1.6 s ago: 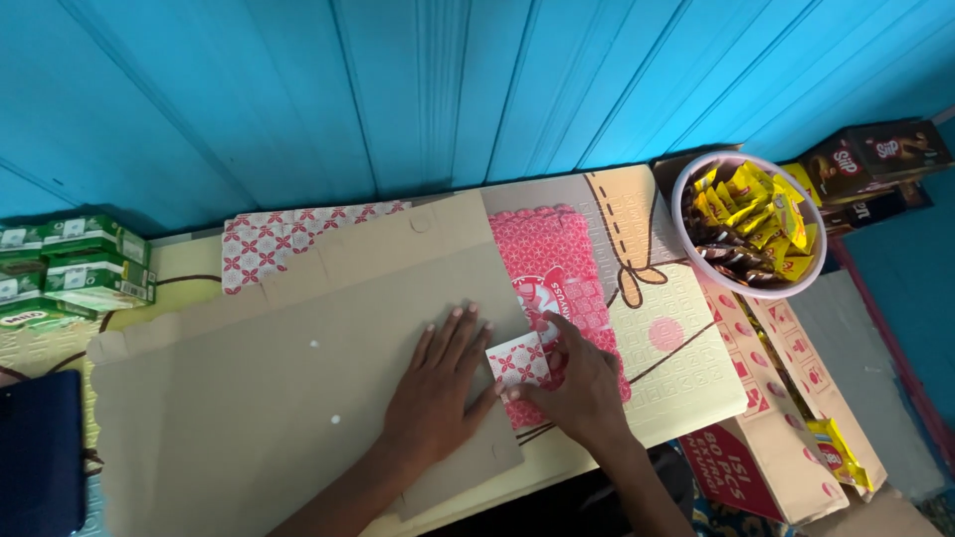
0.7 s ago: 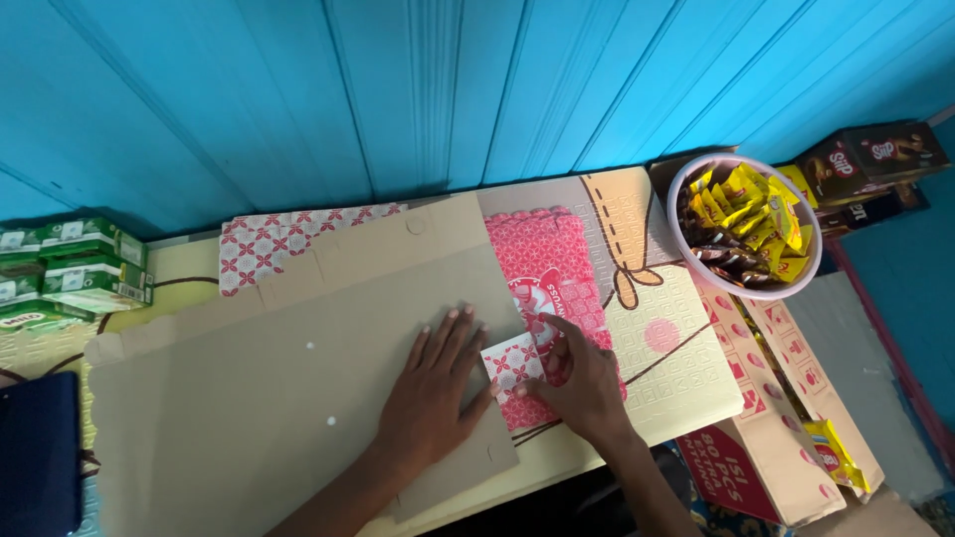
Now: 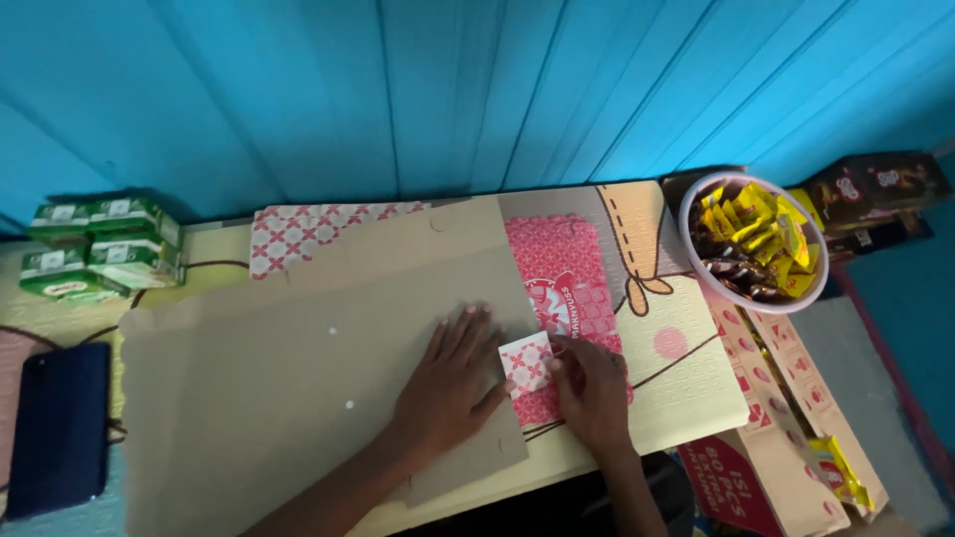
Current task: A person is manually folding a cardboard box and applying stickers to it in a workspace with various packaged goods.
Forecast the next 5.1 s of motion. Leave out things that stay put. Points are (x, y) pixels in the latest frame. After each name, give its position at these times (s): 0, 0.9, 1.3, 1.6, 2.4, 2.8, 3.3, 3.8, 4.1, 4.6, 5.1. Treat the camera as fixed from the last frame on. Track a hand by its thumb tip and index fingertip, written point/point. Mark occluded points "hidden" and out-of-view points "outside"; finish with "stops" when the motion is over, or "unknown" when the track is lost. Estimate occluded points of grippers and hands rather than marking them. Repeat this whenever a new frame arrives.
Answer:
left hand: (510, 384)/(503, 335) (509, 411)/(517, 378) (511, 431)/(529, 396) (514, 408)/(523, 378) (570, 384)/(548, 294) (568, 384)/(549, 293) (563, 382)/(546, 295) (551, 380)/(543, 302) (547, 381)/(542, 302) (541, 386)/(540, 304) (521, 396)/(538, 303)
right hand: (552, 361)/(552, 341) (569, 383)/(567, 367) (583, 434)/(598, 406) (542, 484)/(575, 446) (513, 455)/(548, 405) (502, 468)/(548, 422) (497, 466)/(546, 415) (487, 459)/(537, 403) (487, 471)/(539, 417) (486, 481)/(544, 430) (481, 485)/(545, 434)

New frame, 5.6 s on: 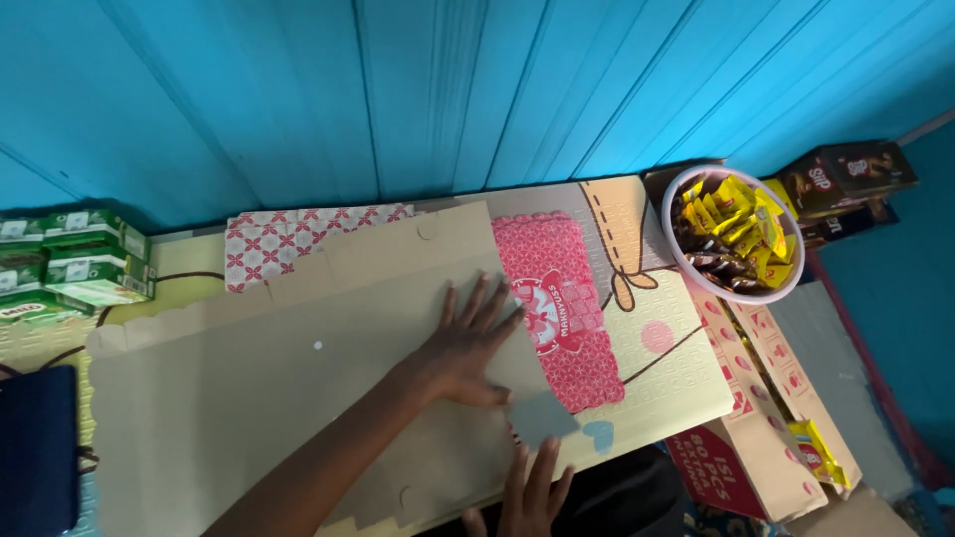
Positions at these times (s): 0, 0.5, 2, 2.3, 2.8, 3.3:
flat die-cut cardboard box blank: (319, 382) (319, 381) (316, 382) (320, 400) stops
left hand: (507, 402)/(524, 307) (503, 405)/(524, 309) (507, 379)/(497, 375) (510, 410)/(485, 418) stops
right hand: (463, 504)/(521, 445) (457, 498)/(507, 437) (570, 421)/(565, 412) (559, 403)/(548, 441) (555, 405)/(529, 425) (534, 413)/(519, 440)

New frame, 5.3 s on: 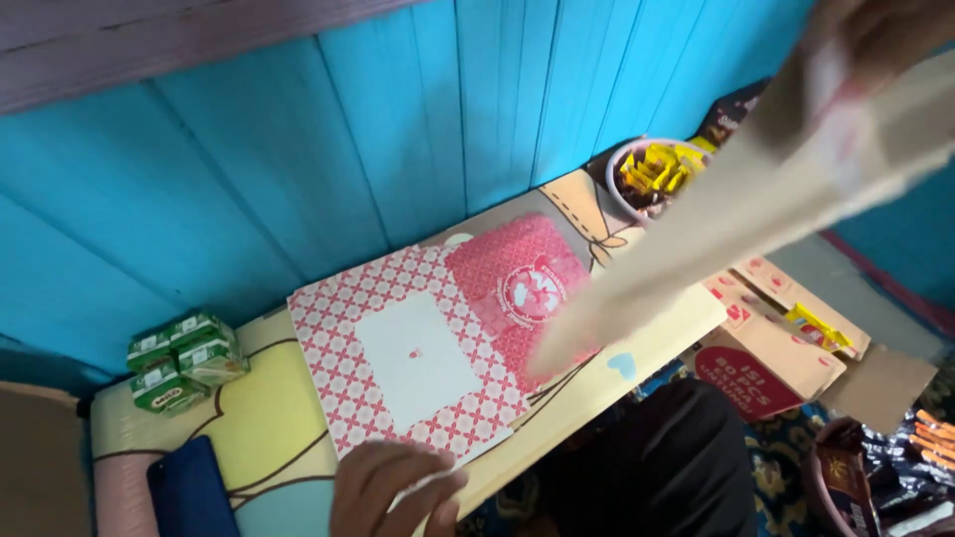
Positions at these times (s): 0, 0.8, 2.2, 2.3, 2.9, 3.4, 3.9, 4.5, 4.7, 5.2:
flat die-cut cardboard box blank: hidden (498, 313) (506, 352) (501, 352) (486, 340) (487, 337) (498, 336) stops
left hand: (453, 496)/(463, 474) (427, 422)/(431, 434) (429, 423)/(384, 392) (430, 421)/(386, 391) (434, 417)/(385, 383) (433, 412)/(390, 383) (443, 415)/(393, 384) (431, 411)/(393, 376) (430, 410)/(394, 376) (423, 411)/(393, 372)

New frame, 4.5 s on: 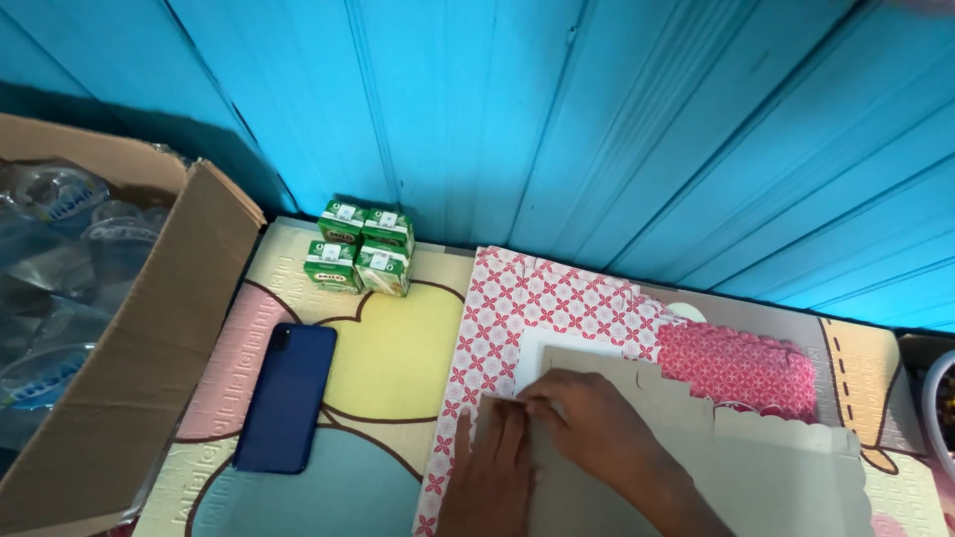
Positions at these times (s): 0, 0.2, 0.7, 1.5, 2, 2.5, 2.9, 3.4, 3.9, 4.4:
left hand: (537, 472)/(529, 412) (538, 471)/(529, 413) (534, 474)/(534, 413) (538, 473)/(518, 413) (539, 474)/(522, 416) (541, 474)/(528, 415) (541, 474)/(531, 415) (535, 483)/(523, 421) (489, 484)/(488, 433) (485, 474)/(483, 430)
right hand: (533, 403)/(521, 400) (533, 407)/(518, 404) (543, 397)/(529, 395) (522, 400)/(512, 400) (520, 395)/(513, 399) (532, 397)/(520, 392) (534, 403)/(522, 395) (540, 428)/(520, 409) (479, 492)/(496, 408) (457, 460)/(476, 405)

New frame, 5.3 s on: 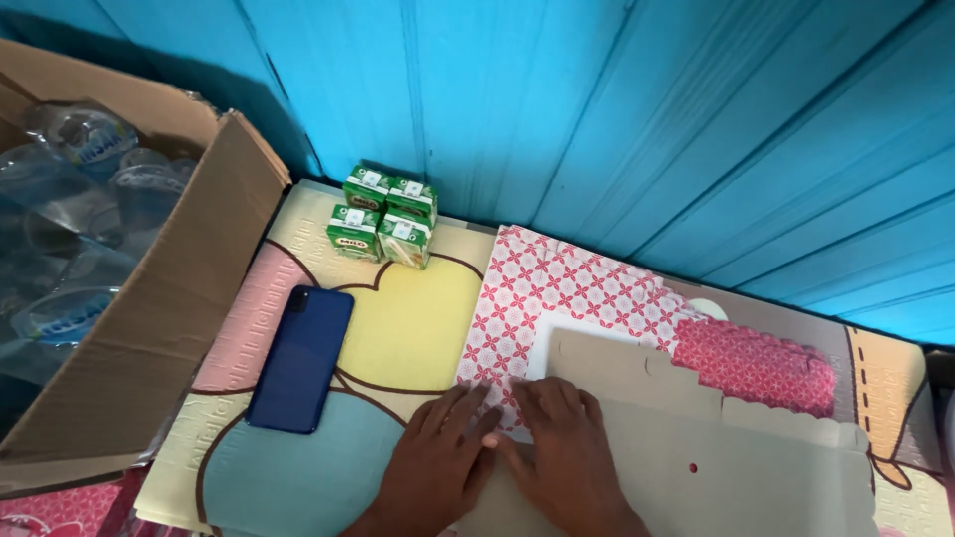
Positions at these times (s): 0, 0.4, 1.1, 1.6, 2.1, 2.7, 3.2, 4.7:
flat die-cut cardboard box blank: (686, 483) (686, 482) (687, 481) (682, 480) (685, 493) (678, 525) (689, 535) (636, 430)
left hand: (492, 446)/(499, 410) (490, 446)/(500, 412) (490, 445)/(500, 410) (493, 444)/(496, 413) (490, 441)/(496, 401) (482, 444)/(486, 397) (491, 448)/(487, 398) (324, 338)/(347, 327)
right hand: (492, 435)/(512, 389) (509, 428)/(524, 389) (508, 423)/(524, 383) (497, 406)/(499, 384) (497, 401)/(494, 380) (496, 409)/(501, 373) (513, 406)/(505, 379) outside

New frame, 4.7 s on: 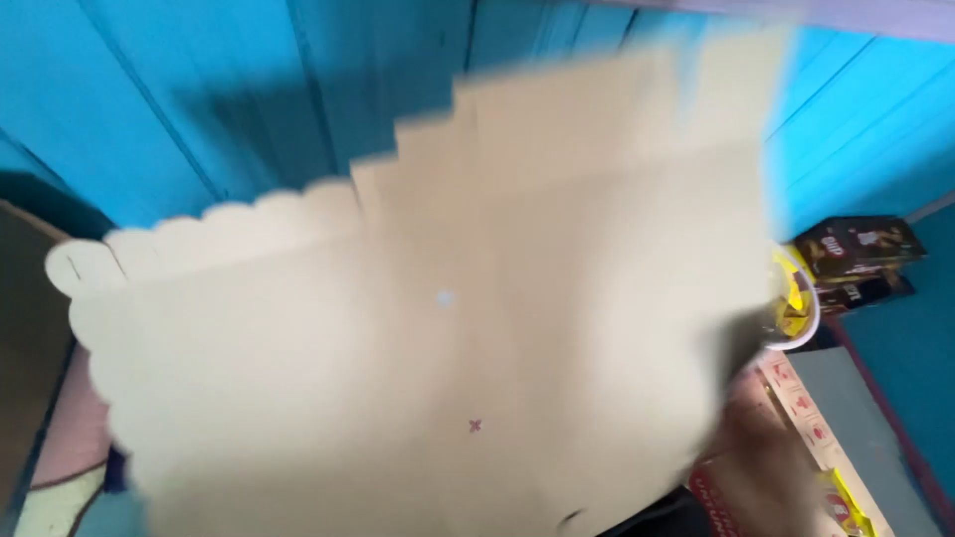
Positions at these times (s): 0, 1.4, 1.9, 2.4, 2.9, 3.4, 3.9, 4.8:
flat die-cut cardboard box blank: (452, 351) (388, 387) stops
left hand: (198, 410)/(222, 393) (540, 451)/(551, 396) (538, 450)/(545, 387) (548, 442)/(547, 385) (540, 448)/(546, 387) (542, 447)/(544, 384) (547, 383)/(529, 375) (530, 370)/(522, 376)
right hand: (768, 360)/(751, 303) (565, 425)/(591, 391) (539, 451)/(545, 414) (547, 443)/(549, 408) (562, 427)/(564, 400) (573, 423)/(567, 398) (578, 426)/(569, 403) (581, 376)/(578, 416)

